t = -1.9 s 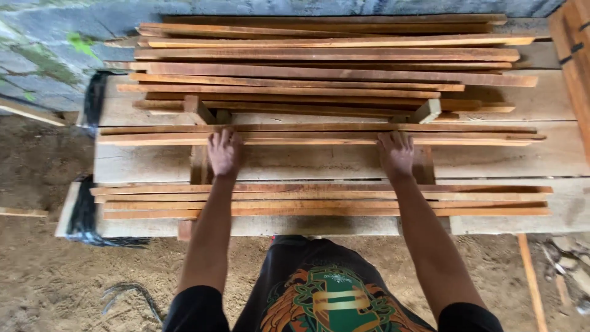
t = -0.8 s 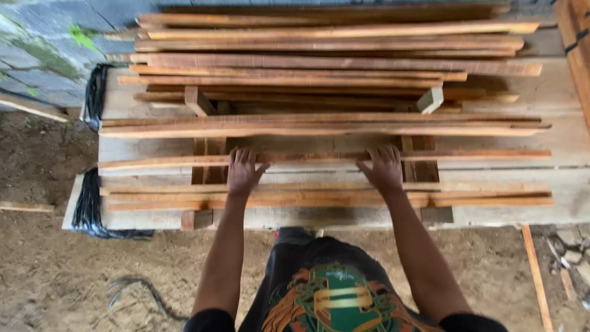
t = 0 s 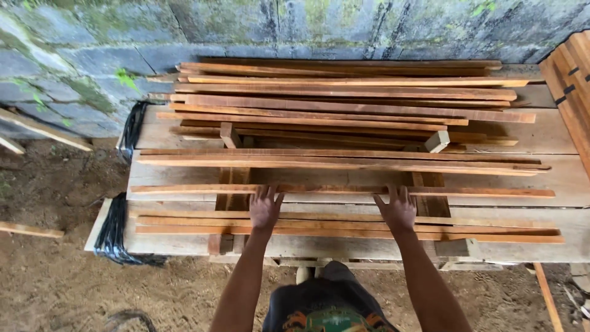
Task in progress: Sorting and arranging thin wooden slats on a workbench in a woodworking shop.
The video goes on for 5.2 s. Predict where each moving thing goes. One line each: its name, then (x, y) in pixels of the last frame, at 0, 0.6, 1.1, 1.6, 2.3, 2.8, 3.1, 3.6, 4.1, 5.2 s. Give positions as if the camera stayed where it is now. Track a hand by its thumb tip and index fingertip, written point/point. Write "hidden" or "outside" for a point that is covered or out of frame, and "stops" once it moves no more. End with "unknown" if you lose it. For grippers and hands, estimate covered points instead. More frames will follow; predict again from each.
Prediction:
reddish-brown wooden slat: (339, 189) (336, 186) (337, 185) (336, 180) (337, 170) stops
pale wooden slat: (337, 217) (337, 217) (337, 217) (337, 217) (337, 217) (336, 219) (334, 206) (332, 199) (333, 199) (336, 170)
left hand: (286, 193)/(278, 185) (284, 190)/(277, 180) (284, 189)/(276, 178) (279, 185)/(274, 176) (278, 186)/(273, 167) (287, 203)/(279, 211) (292, 212)/(273, 195) (286, 203)/(275, 191) (280, 202)/(269, 188) (266, 170)/(264, 162)
right hand: (371, 195)/(387, 186) (377, 193)/(389, 180) (378, 193)/(390, 180) (378, 186)/(388, 175) (384, 188)/(389, 170) (373, 202)/(381, 213) (365, 215)/(376, 199) (361, 202)/(373, 192) (372, 203)/(380, 194) (383, 170)/(386, 161)

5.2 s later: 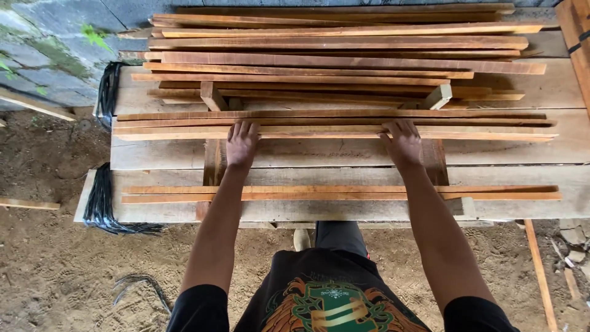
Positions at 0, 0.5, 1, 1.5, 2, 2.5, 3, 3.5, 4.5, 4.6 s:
light orange wooden slat: (340, 189) (340, 189) (341, 190) (334, 169) (328, 158) (329, 142) (329, 142) (329, 142) hidden hidden
orange wooden slat: (342, 196) (342, 196) (342, 196) (342, 196) (342, 196) (335, 200) (334, 165) (333, 150) hidden hidden
left hand: (258, 138)/(255, 129) (257, 136)/(254, 129) (267, 182)/(258, 188) (267, 173)/(258, 158) (259, 164)/(250, 149) (258, 175)/(253, 179) (259, 163)/(247, 158) (253, 154)/(245, 147) (282, 146)/(282, 107) (280, 146)/(279, 110)
right hand: (381, 135)/(384, 126) (383, 137)/(387, 130) (366, 178)/(376, 189) (362, 176)/(369, 167) (368, 169)/(388, 150) (379, 175)/(385, 181) (372, 164)/(384, 158) (373, 153)/(381, 148) (359, 145)/(353, 107) (361, 144)/(354, 108)

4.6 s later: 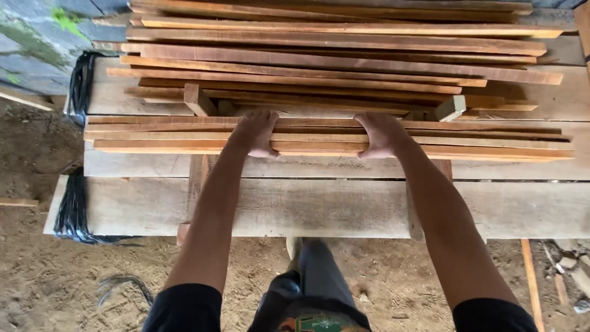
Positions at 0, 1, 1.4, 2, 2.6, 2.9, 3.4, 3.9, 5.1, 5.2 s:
bundle of wooden slats: (326, 136) (324, 174) (327, 175) (327, 147) (329, 142) (328, 147) (338, 158) stops
orange slat with dark patch: hidden (316, 169) (320, 171) (320, 146) (323, 140) (322, 146) (326, 189) (332, 226) (329, 219) (329, 218)
left hand: (274, 156)/(274, 117) (266, 156)/(270, 144) (263, 158)/(269, 148) (267, 144)/(272, 132) (279, 149)/(278, 125) (274, 138)/(274, 128) (280, 190)/(272, 166) (282, 229)/(275, 209) (261, 198)/(255, 205) (261, 200)/(255, 206)
right hand: (360, 157)/(354, 117) (364, 157)/(360, 146) (361, 158)/(360, 152) (360, 145)/(361, 135) (358, 146)/(365, 125) (358, 144)/(364, 131) (349, 185)/(352, 169) (356, 220)/(369, 210) (381, 195)/(387, 205) (380, 194)/(385, 203)

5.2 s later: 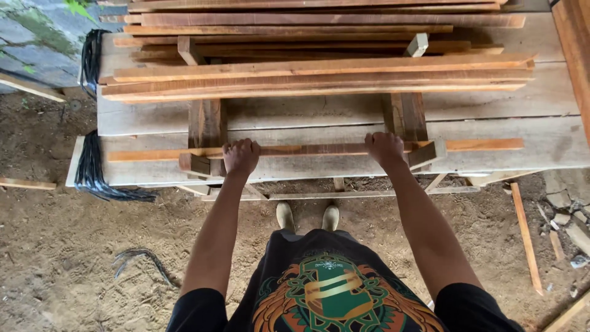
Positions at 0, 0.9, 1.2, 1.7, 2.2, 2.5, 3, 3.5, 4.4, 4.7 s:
orange slat with pointed end: (324, 66) (326, 72) (321, 119) (324, 129) (323, 144) (328, 145) (326, 142) (328, 144) (328, 139) (327, 146)
left hand: (256, 143)/(251, 150) (249, 81)/(244, 68) (254, 124)/(248, 110) (259, 136)/(249, 123) (256, 143)/(245, 146) (257, 159)/(246, 144) (247, 151)/(241, 137) (251, 153)/(247, 142) (254, 149)/(248, 130) (243, 158)/(243, 143)
right hand: (366, 136)/(373, 147) (375, 80)/(379, 60) (363, 126)/(367, 109) (363, 131)/(371, 119) (365, 138)/(374, 144) (368, 154)/(381, 140) (372, 148)/(377, 131) (375, 149)/(379, 145) (380, 146)/(385, 139) (383, 154)/(383, 142)

